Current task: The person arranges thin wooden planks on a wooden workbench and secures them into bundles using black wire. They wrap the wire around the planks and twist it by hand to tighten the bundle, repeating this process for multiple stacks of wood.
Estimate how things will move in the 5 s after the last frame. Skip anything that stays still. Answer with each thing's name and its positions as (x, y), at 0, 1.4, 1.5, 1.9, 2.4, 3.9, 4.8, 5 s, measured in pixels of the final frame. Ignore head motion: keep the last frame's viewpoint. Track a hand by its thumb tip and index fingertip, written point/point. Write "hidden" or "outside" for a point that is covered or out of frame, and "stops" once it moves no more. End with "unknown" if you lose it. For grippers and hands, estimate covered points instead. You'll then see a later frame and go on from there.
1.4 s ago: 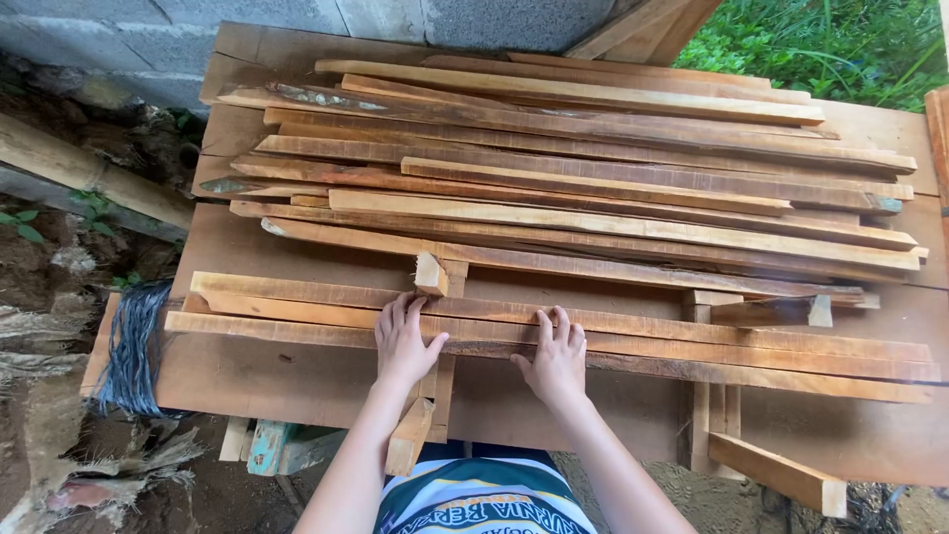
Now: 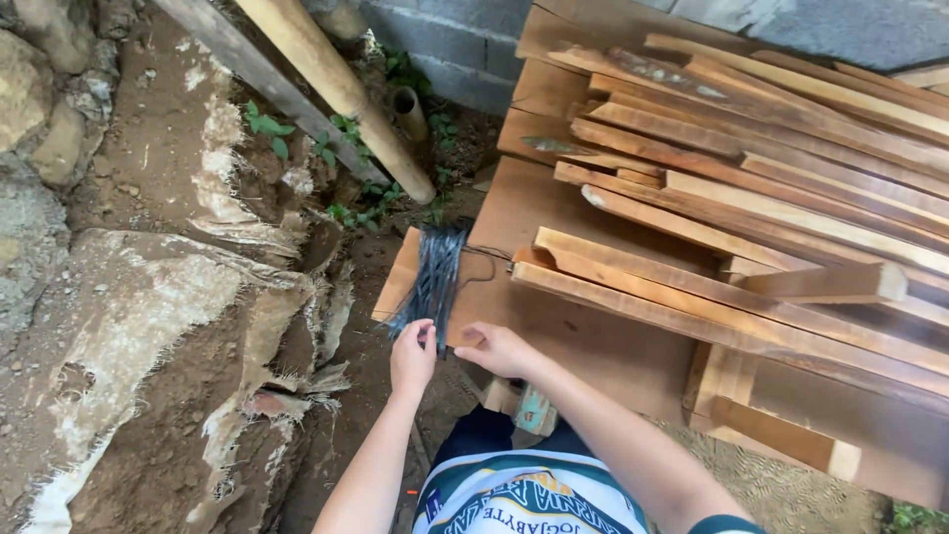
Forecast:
black tie wire: hidden (532, 284) (578, 269) (717, 285) (733, 330) (740, 291) (749, 287) (726, 278)
left hand: (434, 331)/(433, 325) (445, 318)/(433, 308) (446, 315)/(427, 301) (543, 325)/(538, 323) (602, 333)/(643, 323) (762, 301)/(769, 299) (779, 264)/(763, 241) (745, 246)/(715, 251)
right hand: (458, 354)/(464, 334) (538, 270)/(529, 269) (576, 267)/(566, 267) (694, 256)/(683, 244) (677, 250)/(678, 272) (776, 241)/(754, 231) (737, 283)/(731, 280) (736, 288)/(732, 286)

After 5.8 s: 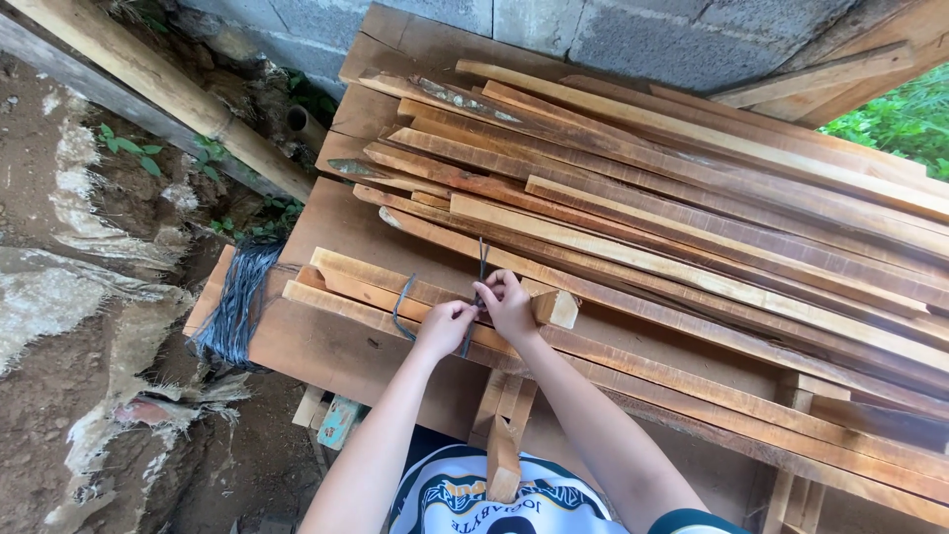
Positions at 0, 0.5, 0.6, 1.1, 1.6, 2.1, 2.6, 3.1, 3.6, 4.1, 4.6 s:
left hand: (476, 311)/(479, 319) (472, 314)/(476, 320) (473, 314)/(475, 319) (471, 303)/(468, 312) (477, 316)/(474, 343) (475, 272)/(481, 296) (483, 308)/(475, 324) (485, 308)/(483, 335) (482, 313)/(484, 336) (488, 306)/(481, 325) (490, 306)/(480, 325)
right hand: (482, 283)/(491, 282) (483, 309)/(476, 315) (484, 311)/(480, 321) (478, 309)/(467, 299) (489, 277)/(482, 294) (486, 277)/(480, 289) (499, 272)/(488, 284) (490, 295)/(493, 299) (486, 284)/(493, 288) (494, 264)/(493, 275) (493, 297)/(489, 300)

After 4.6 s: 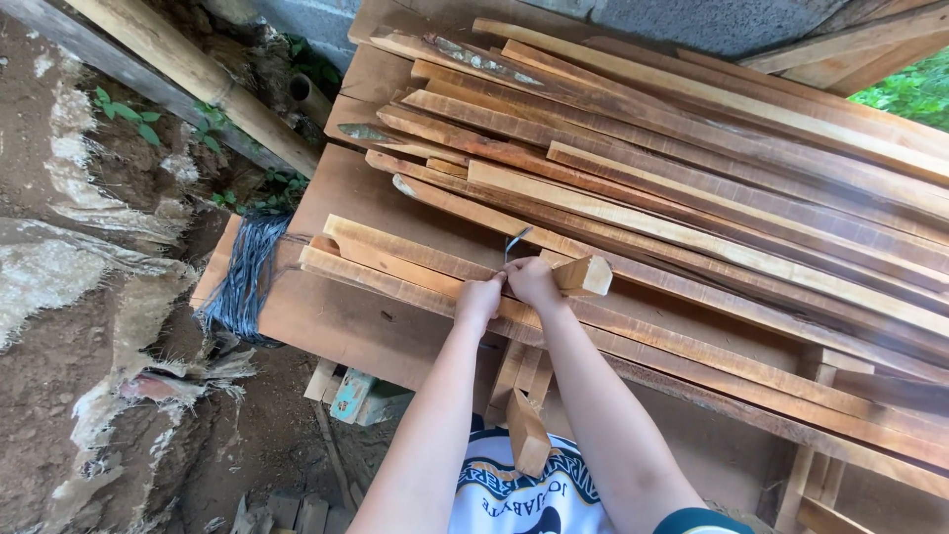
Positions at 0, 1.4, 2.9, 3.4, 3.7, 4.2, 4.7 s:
black tie wire: (504, 274) (501, 273) (494, 292) (496, 284) (490, 265) (499, 256) (501, 258)
left hand: (508, 277)/(495, 297) (503, 281)/(495, 299) (484, 342)/(489, 370) (455, 314)/(461, 326) (458, 217)/(455, 222) (494, 261)/(497, 255) (495, 256)/(495, 257)
right hand: (508, 269)/(504, 273) (506, 246)/(498, 256) (505, 250)/(496, 255) (503, 240)/(497, 245) (498, 234)/(495, 254) (504, 241)/(496, 255) (499, 245)/(501, 246)

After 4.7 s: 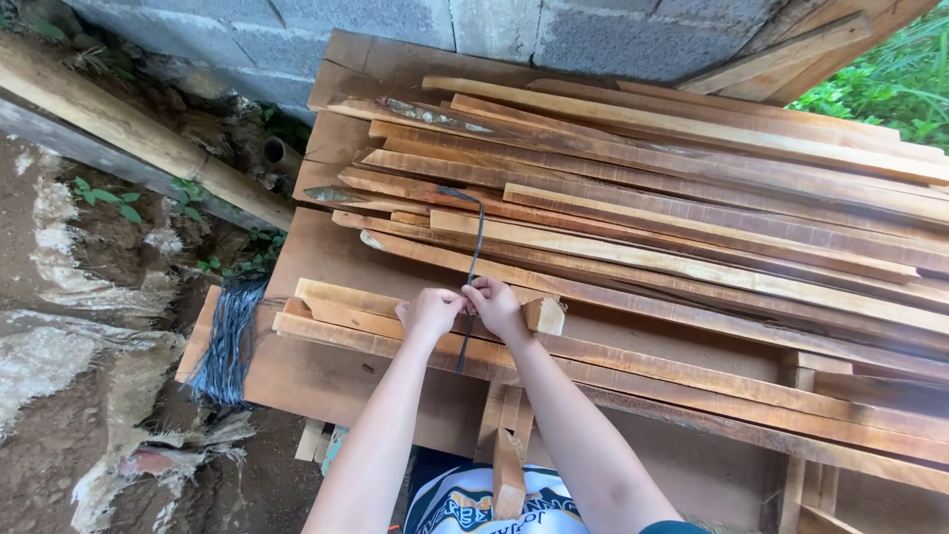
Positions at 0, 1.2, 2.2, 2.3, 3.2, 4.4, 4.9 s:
black tie wire: (469, 301) (474, 311) (477, 321) (477, 321) (468, 296) (475, 319) (473, 323)
left hand: (461, 301)/(462, 301) (469, 302)/(472, 302) (459, 289)/(457, 292) (462, 284)/(462, 284) (476, 306)/(470, 307) (472, 296)/(482, 303) (471, 295)/(478, 297)
right hand: (466, 287)/(469, 288) (482, 318)/(479, 310) (495, 335)/(489, 331) (492, 334)/(487, 330) (473, 258)/(463, 265) (482, 332)/(487, 339) (471, 344)/(481, 342)

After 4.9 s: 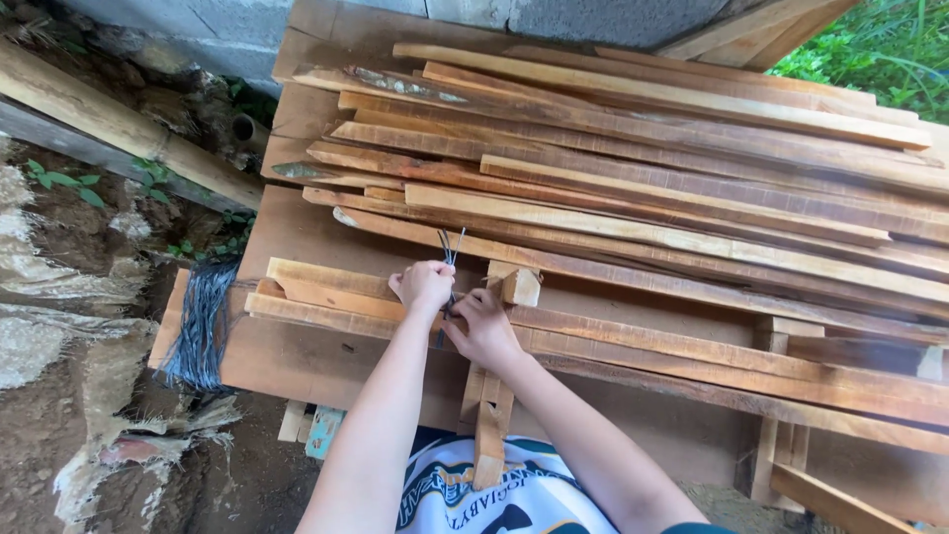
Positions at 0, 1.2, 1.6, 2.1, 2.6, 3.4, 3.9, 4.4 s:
black tie wire: hidden hidden hidden hidden hidden (188, 331) (214, 318) (228, 331)
left hand: (445, 273)/(453, 274) (450, 287)/(444, 289) (430, 302)/(417, 278) (400, 352)/(389, 321) (224, 371)/(224, 366) (178, 352)/(182, 348) (180, 354)/(192, 361) (199, 332)/(226, 325)
right hand: (443, 321)/(454, 319) (456, 247)/(446, 259) (430, 281)/(434, 253) (434, 319)/(431, 294) (231, 302)/(238, 292) (193, 314)/(214, 312) (207, 317)/(206, 321) (229, 341)/(232, 335)

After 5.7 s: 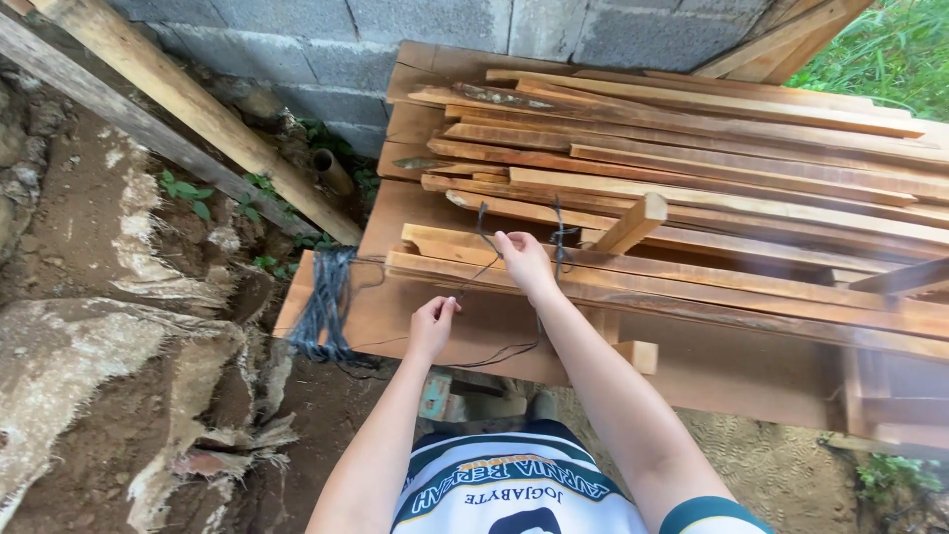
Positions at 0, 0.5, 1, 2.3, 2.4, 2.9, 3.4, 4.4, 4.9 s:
black tie wire: (512, 274) (561, 272) (629, 279) (897, 343) (920, 343) (777, 397) (770, 373) (763, 316) (833, 355)
left hand: (451, 302)/(459, 310) (536, 264)/(556, 267) (634, 293)/(636, 297) (860, 466)/(834, 465) (855, 465)/(805, 443) (768, 336)/(782, 335) (812, 277)/(782, 281) (789, 272)/(769, 271) (836, 279)/(809, 284)
right hand: (496, 235)/(509, 238) (568, 268)/(557, 263) (635, 270)/(621, 271) (948, 295)/(930, 295) (924, 304)/(906, 302) (795, 396)/(777, 399) (776, 350)/(756, 352) (772, 360)/(761, 357) (845, 328)/(810, 346)

